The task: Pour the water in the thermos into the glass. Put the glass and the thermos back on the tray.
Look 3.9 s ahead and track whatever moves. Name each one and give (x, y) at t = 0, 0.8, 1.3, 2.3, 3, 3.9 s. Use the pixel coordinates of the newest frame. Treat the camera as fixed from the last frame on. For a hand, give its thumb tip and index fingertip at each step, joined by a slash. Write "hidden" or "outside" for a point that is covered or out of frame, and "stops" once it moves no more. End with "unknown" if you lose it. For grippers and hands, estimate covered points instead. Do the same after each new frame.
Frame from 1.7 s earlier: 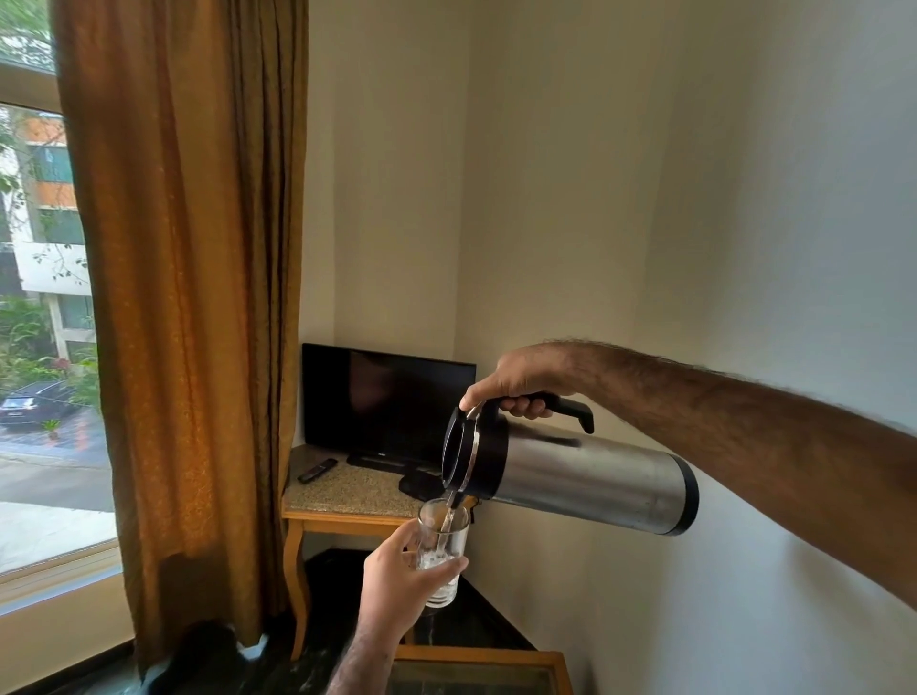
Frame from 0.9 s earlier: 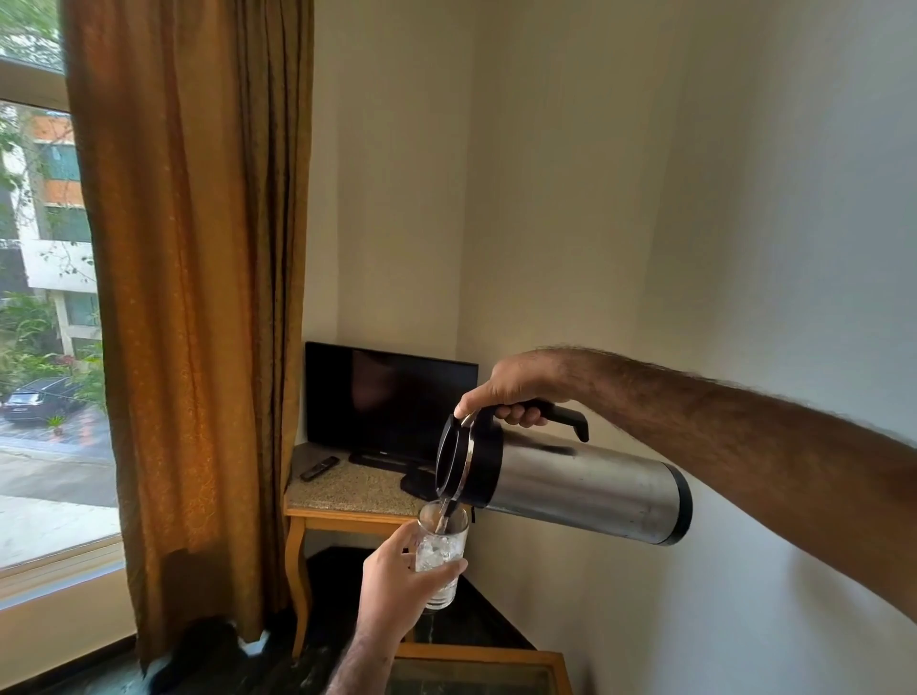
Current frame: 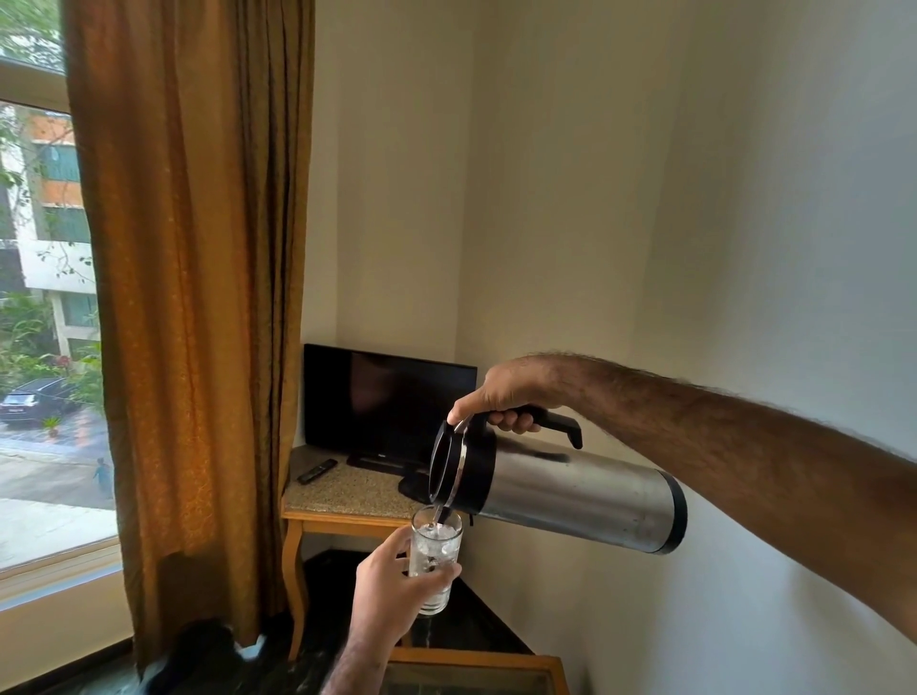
clear drinking glass: (434, 560) (432, 560) (433, 557) outside outside outside
steel thermos with black lid: (559, 489) (556, 496) (545, 524) (534, 685) outside outside
left hand: (460, 574)/(438, 537) (459, 572)/(433, 531) (460, 567)/(430, 524) outside/(423, 690) outside outside
right hand: (451, 420)/(494, 415) (453, 426)/(495, 420) (478, 425)/(522, 438) (569, 678)/(551, 683) outside outside

